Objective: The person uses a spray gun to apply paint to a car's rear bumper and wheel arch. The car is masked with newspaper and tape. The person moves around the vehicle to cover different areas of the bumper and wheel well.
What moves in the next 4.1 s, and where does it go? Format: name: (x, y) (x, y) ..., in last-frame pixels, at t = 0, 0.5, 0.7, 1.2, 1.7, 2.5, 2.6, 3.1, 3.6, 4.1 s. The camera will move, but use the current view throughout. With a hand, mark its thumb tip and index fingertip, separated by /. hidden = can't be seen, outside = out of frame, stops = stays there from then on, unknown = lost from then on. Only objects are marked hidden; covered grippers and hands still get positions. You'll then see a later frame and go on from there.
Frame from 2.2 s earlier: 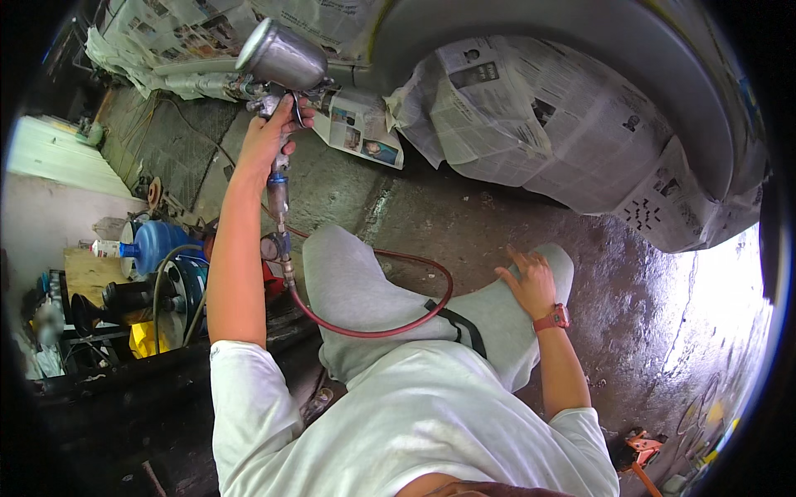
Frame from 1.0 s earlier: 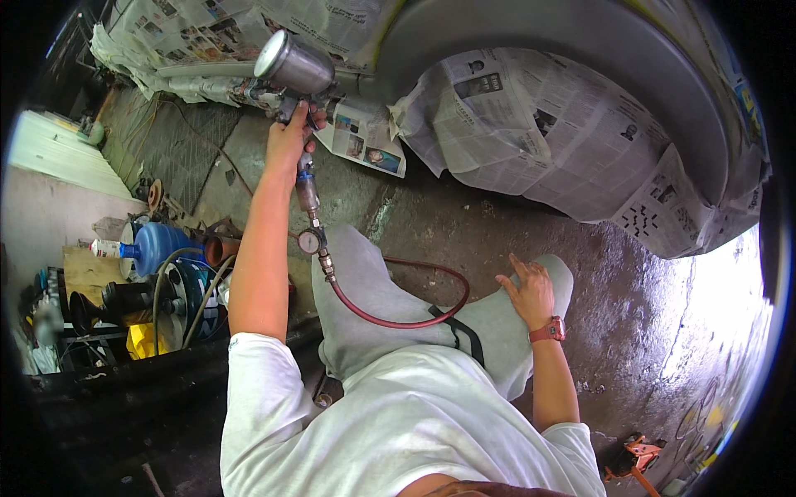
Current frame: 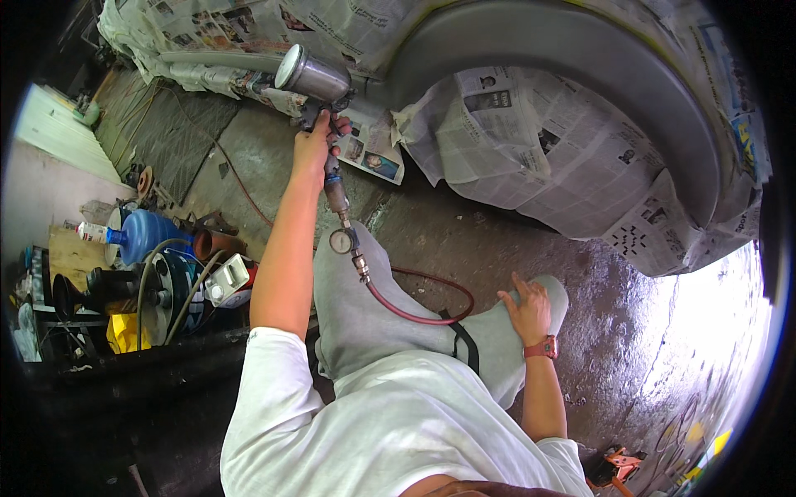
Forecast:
silver spray gun with paint cup: (317, 106) (334, 36) (309, 56) (415, 68) (636, 241) (636, 214) (674, 248) (679, 239) (566, 90) (731, 286)
red air hose: (435, 322) (430, 336) (430, 336) (476, 344) (503, 288) (504, 286) (500, 292) (484, 303) (453, 309) (494, 366)
left hand: (328, 107)/(338, 114) (342, 26)/(371, 30) (318, 54)/(339, 57) (418, 60)/(428, 57) (586, 253)/(599, 180) (470, 282)/(473, 264) (464, 270)/(465, 252) (454, 255)/(452, 236) stops
right hand: (501, 294)/(517, 274) (500, 292)/(517, 273) (501, 294)/(517, 274) (483, 254)/(507, 206) (610, 242)/(636, 208) (661, 237)/(620, 189) (692, 271)/(660, 214) (697, 258)/(665, 203) (597, 69)/(553, 74) (755, 295)/(722, 258)

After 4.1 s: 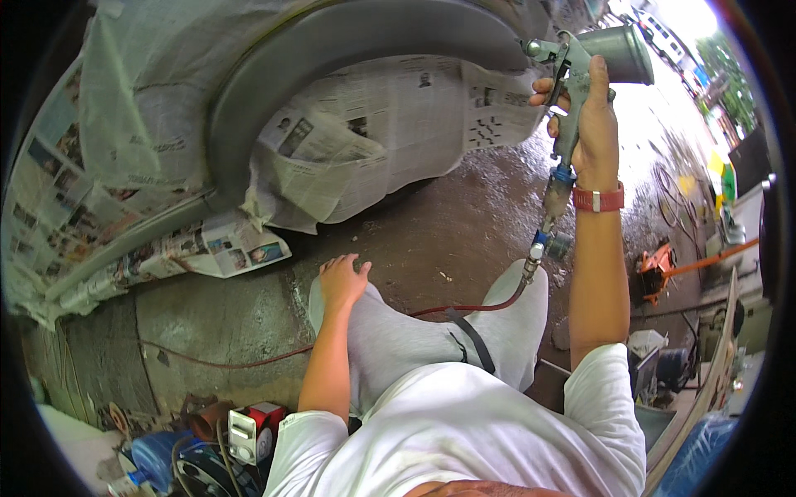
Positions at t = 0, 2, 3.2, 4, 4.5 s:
silver spray gun with paint cup: (577, 77) (518, 138) (319, 189) (554, 142) (434, 123)
red air hose: (466, 308) (482, 281) (405, 310) (448, 287) (460, 307)
left hand: (368, 264)/(356, 256) (372, 277)/(359, 266) (363, 289)/(346, 284) (369, 278)/(354, 269) (375, 272)/(361, 265)
right hand: (602, 60)/(553, 70) (510, 146)/(509, 117) (311, 214)/(307, 194) (553, 141)/(533, 133) (458, 111)/(417, 126)

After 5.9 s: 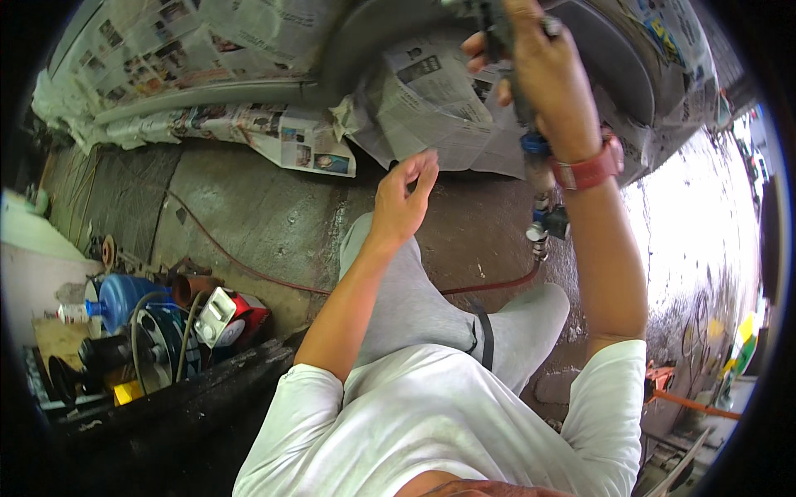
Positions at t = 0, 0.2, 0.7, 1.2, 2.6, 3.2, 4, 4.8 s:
silver spray gun with paint cup: (500, 43) (411, 60) (311, 142) (280, 92) (282, 152) (326, 143) (293, 139) (267, 118)
red air hose: (491, 287) (480, 305) (447, 312) (420, 301) (465, 240) (475, 290) (460, 289) (450, 280)
left hand: (437, 173)/(430, 156) (410, 126)/(384, 94) (304, 141)/(327, 139) (253, 88)/(293, 74) (273, 151)/(294, 146) (312, 145)/(336, 128) (276, 147)/(300, 136) (252, 122)/(279, 112)
right hand: outside/(481, 14) (370, 66)/(403, 63) (445, 252)/(450, 187) (541, 287)/(553, 275) (548, 293)/(557, 284) (543, 286)/(552, 278) stops

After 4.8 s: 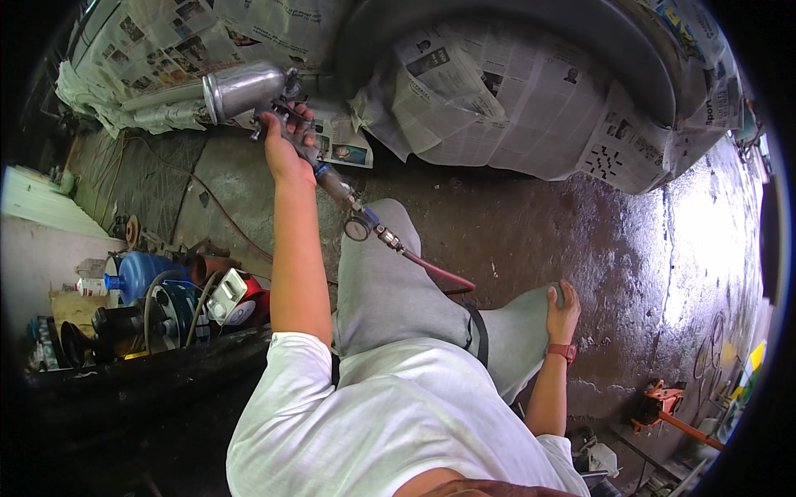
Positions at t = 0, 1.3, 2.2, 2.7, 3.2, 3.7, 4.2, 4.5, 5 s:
silver spray gun with paint cup: (276, 112) (484, 131) (452, 119) (636, 185) (601, 120) (693, 89) hidden hidden (318, 55)
red air hose: (450, 277) (479, 295) (466, 287) (504, 279) (556, 293) (507, 230) hidden hidden hidden
left hand: (261, 115)/(287, 106) (404, 201)/(443, 157) (395, 221)/(382, 207) (405, 219)/(395, 204) (418, 224)/(409, 210) (373, 294)/(364, 264) (289, 314)/(290, 313) (274, 315)/(280, 308) (217, 255)/(225, 270)
right hand: (552, 289)/(562, 282) (451, 156)/(468, 118) (430, 135)/(437, 116) (611, 180)/(618, 168) (572, 139)/(580, 124) (677, 76)/(676, 71) unknown

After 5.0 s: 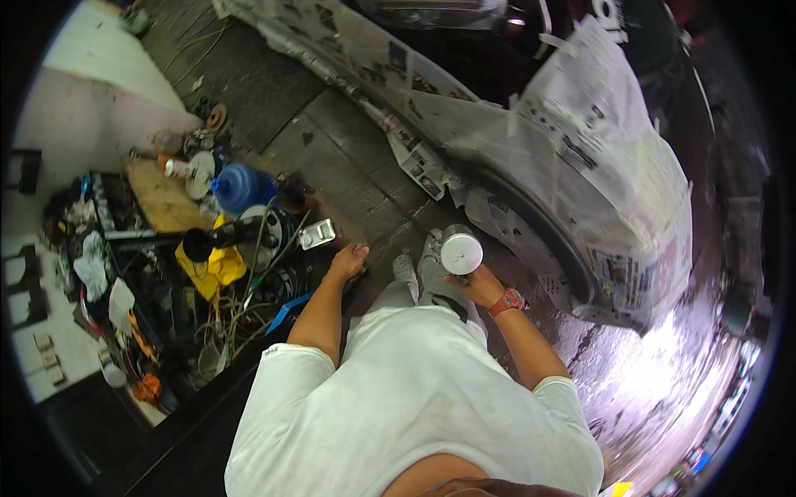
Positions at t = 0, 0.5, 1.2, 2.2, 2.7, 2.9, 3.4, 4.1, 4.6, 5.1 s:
silver spray gun with paint cup: (459, 258) (464, 198) (374, 94) outside outside outside outside (225, 101) (247, 126) (301, 135)
red air hose: hidden hidden hidden (254, 73) (159, 19) (173, 13) (207, 3) (184, 45) (197, 44) (217, 74)
left hand: (366, 248)/(356, 246) (344, 258)/(340, 264) (252, 175)/(254, 184) (265, 68)/(280, 67) (205, 88)/(232, 86) (185, 96)/(210, 95) (244, 41)/(251, 39) (203, 13)/(209, 11) (201, 22)/(206, 21) (201, 50)/(204, 48)
right hand: (446, 280)/(448, 262) (446, 222)/(454, 203) (348, 113)/(370, 106) (232, 1)/outside outside unknown

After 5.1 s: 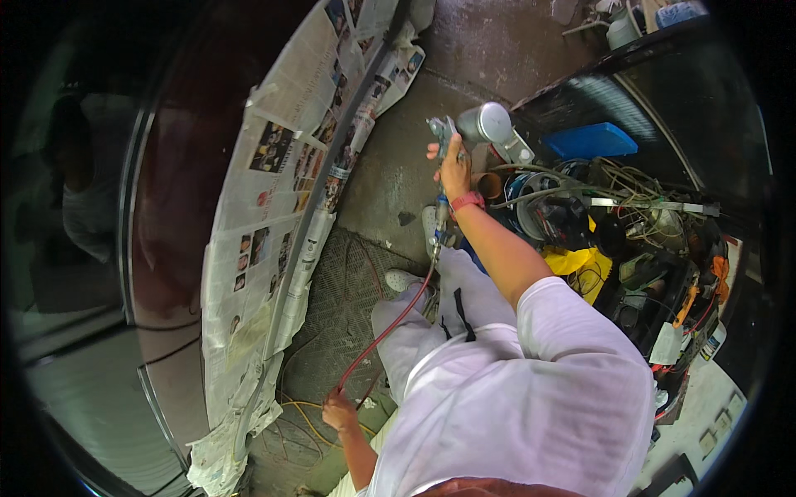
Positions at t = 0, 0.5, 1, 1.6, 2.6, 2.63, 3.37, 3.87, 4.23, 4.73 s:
silver spray gun with paint cup: (455, 134) (411, 88) (403, 104) (351, 209) (392, 158) (396, 154) (393, 153) (416, 130) (412, 184) hidden
red air hose: (388, 331) (424, 235) (423, 235) (403, 312) (412, 286) (412, 282) (424, 257) (413, 196) (414, 242) (394, 264)
left hand: (343, 393)/(338, 390) (390, 314)/(384, 313) (399, 316)/(396, 317) (388, 370)/(385, 371) (410, 345)/(406, 347) (412, 343)/(408, 345) (410, 323)/(406, 324) (411, 289)/(401, 283) (393, 313)/(386, 308) (368, 315)/(360, 308)
right hand: (456, 133)/(437, 138) (414, 71)/(410, 91) (401, 89)/(399, 106) (345, 218)/(343, 210) (392, 166)/(384, 170) (397, 159)/(389, 165) (391, 158)/(385, 168) (418, 82)/(421, 80) (393, 136)/(384, 138) (402, 161)/(406, 146)

